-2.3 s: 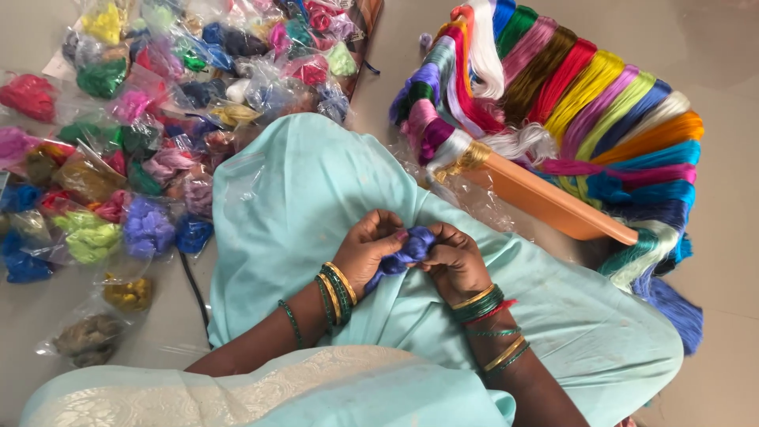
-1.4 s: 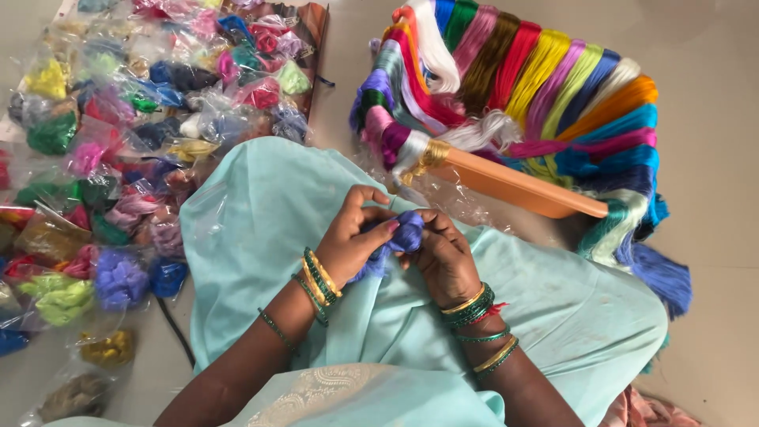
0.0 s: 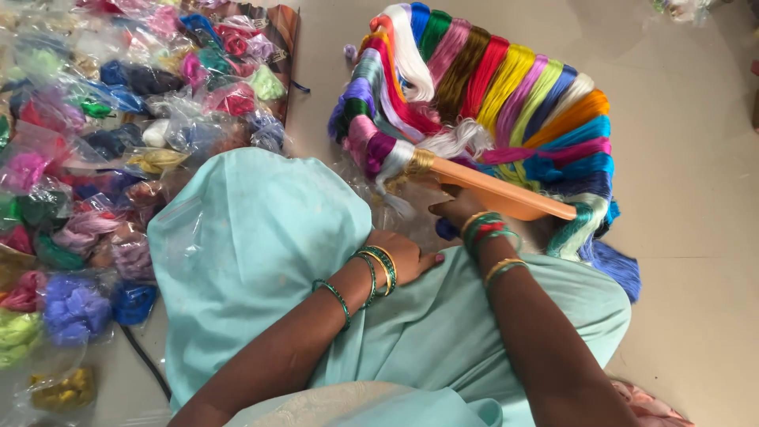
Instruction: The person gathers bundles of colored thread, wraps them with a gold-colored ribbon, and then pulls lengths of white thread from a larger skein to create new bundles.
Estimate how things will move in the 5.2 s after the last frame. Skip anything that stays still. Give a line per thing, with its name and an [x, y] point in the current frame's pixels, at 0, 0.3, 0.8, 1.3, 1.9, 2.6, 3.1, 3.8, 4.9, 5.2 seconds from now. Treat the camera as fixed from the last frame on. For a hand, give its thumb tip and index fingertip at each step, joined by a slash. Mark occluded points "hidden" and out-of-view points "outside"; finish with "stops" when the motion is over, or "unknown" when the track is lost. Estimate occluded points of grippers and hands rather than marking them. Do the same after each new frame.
blue-violet thread bundle: [447, 228] [482, 228] [473, 231] [472, 249] [459, 258] [466, 229] [426, 258] [437, 257] [422, 271] [396, 255]
small clear plastic bag: [425, 199] [454, 195] [449, 194] [430, 210] [422, 241] [422, 203] [407, 249] [428, 259] [419, 272] [398, 254]
left hand: [443, 260]/[408, 267] [429, 243]/[408, 248] [426, 199]/[423, 189] [405, 168]/[418, 137] [407, 226]/[411, 209] [427, 250]/[424, 233] [416, 268]/[413, 246] [413, 265]/[437, 226] [410, 286]/[443, 252] [423, 305]/[464, 283]
right hand: [433, 205]/[440, 191] [475, 206]/[474, 204] [475, 205]/[483, 200] [466, 227]/[469, 221] [445, 255]/[442, 247] [493, 242]/[480, 208] [430, 290]/[436, 249] [438, 284]/[444, 234] [430, 281]/[441, 239] [440, 256]/[448, 237]

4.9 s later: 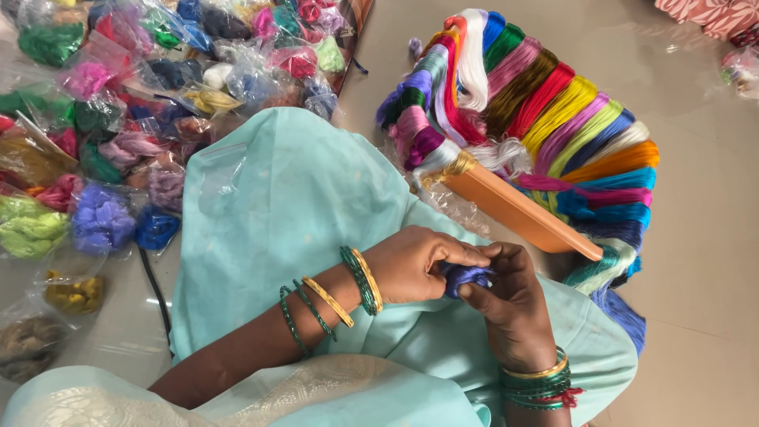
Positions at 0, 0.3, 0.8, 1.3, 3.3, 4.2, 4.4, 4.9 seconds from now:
blue-violet thread bundle: [466, 278] [442, 255] [467, 276] [444, 276] hidden [35, 293] stops
small clear plastic bag: [463, 278] [444, 255] [469, 273] [450, 256] hidden [36, 288] stops
gold thread skein: [459, 165] [459, 165] [459, 165] [459, 165] [459, 165] [471, 177] [483, 177] [478, 191]
left hand: [445, 290]/[485, 265] [452, 312]/[500, 301] [457, 303]/[467, 256] [448, 256]/[425, 259] [88, 193]/[77, 184] [384, 239]/[382, 205] [385, 236]/[381, 204] [381, 231]/[379, 206]
right hand: [466, 290]/[485, 252] [474, 269]/[487, 251] [496, 273]/[487, 249] [481, 277]/[482, 263] [608, 253]/[601, 241] [458, 193]/[455, 188] [482, 193]/[479, 188] [461, 212]/[461, 207]

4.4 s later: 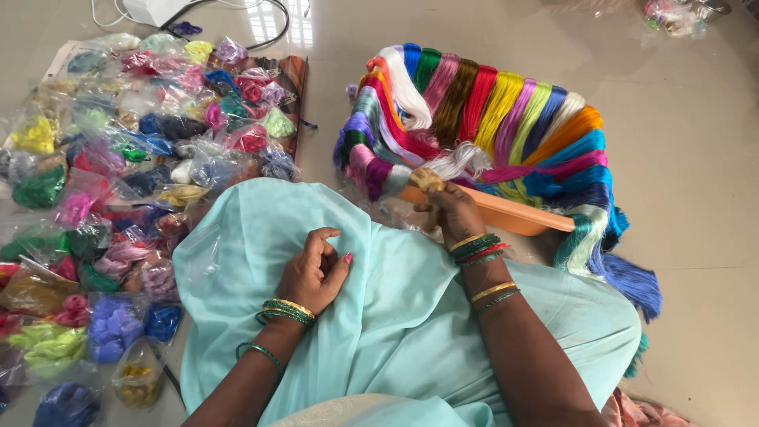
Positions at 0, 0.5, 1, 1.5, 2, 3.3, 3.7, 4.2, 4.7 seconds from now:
gold thread skein: [427, 181] [433, 194] [441, 189] [500, 192] [470, 237] [522, 311] [527, 299] [505, 304] [510, 300]
left hand: [348, 259]/[336, 232] [345, 256]/[336, 234] [345, 257]/[338, 236] [341, 257]/[337, 238] [421, 268]/[416, 253] [415, 278]/[408, 279] [428, 286]/[418, 274] [412, 289]/[409, 286] [402, 280]/[405, 270]
right hand: [430, 195]/[427, 192] [423, 218]/[424, 213] [446, 204]/[456, 172] [502, 180]/[501, 166] [420, 280]/[421, 267] [646, 353]/[644, 333] [444, 301]/[428, 253] [623, 336]/[625, 305] [426, 307]/[438, 244]

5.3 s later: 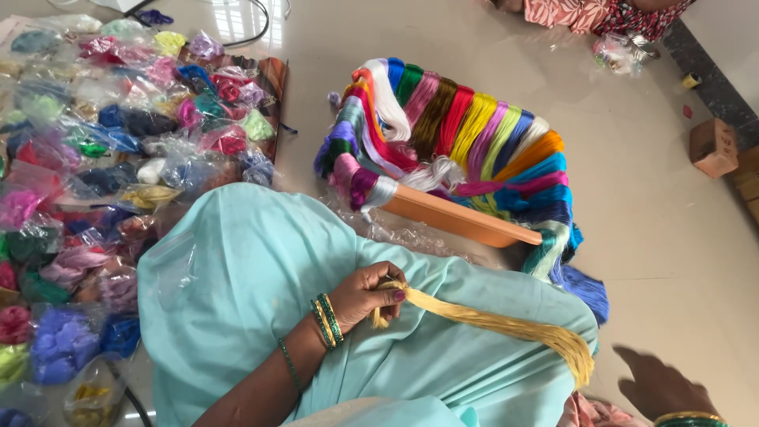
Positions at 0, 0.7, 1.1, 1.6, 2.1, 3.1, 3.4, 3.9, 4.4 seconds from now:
gold thread skein: [498, 323] [495, 303] [484, 316] [484, 314] [486, 318] [527, 326] [467, 308] [493, 329] [495, 302]
right hand: [622, 384]/[619, 352] [604, 332]/[583, 295] [547, 305]/[553, 274] [556, 346]/[536, 320] [499, 313]/[517, 268] [452, 302]/[445, 255] [487, 307]/[470, 283] [559, 316]/[565, 291] [565, 315]/[548, 287]

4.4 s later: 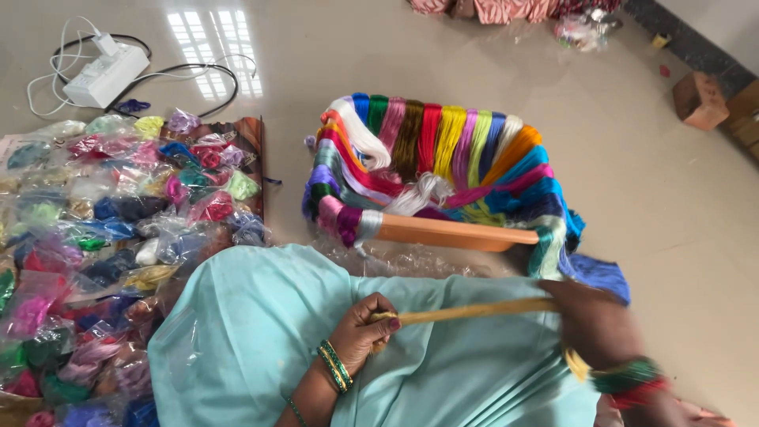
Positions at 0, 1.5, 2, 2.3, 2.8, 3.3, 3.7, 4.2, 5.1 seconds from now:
gold thread skein: [486, 310] [495, 330] [497, 320] [517, 332] [469, 316] [502, 333] [523, 334] [502, 332] [500, 325]
right hand: [562, 308]/[539, 283] [519, 314]/[525, 275] [594, 326]/[573, 304] [659, 347]/[646, 311] [490, 324]/[464, 301] [607, 319]/[594, 284] [435, 313]/[423, 284] [611, 313]/[613, 294] [633, 356]/[626, 316]

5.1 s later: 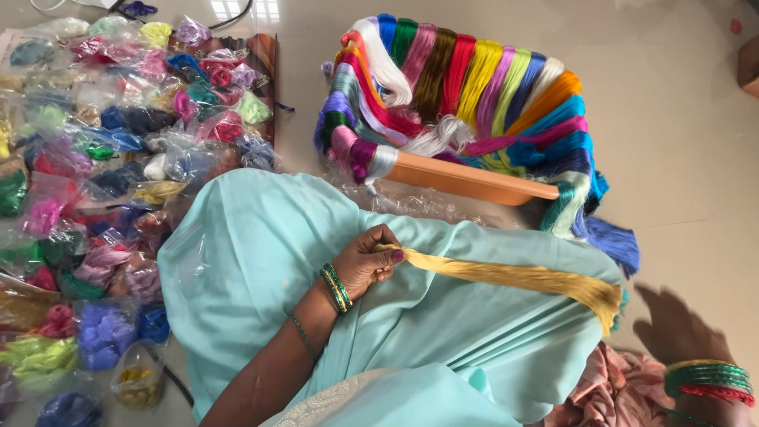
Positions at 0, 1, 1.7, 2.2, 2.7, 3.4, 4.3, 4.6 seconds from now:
gold thread skein: [512, 276] [516, 276] [508, 256] [531, 273] [505, 265] [523, 276] [522, 278] [504, 259]
right hand: [642, 322]/[643, 282] [651, 304]/[646, 270] [615, 265]/[593, 236] [486, 247]/[477, 213] [605, 268]/[604, 243] [438, 259]/[412, 236] [415, 268]/[398, 231] [608, 273]/[596, 257]

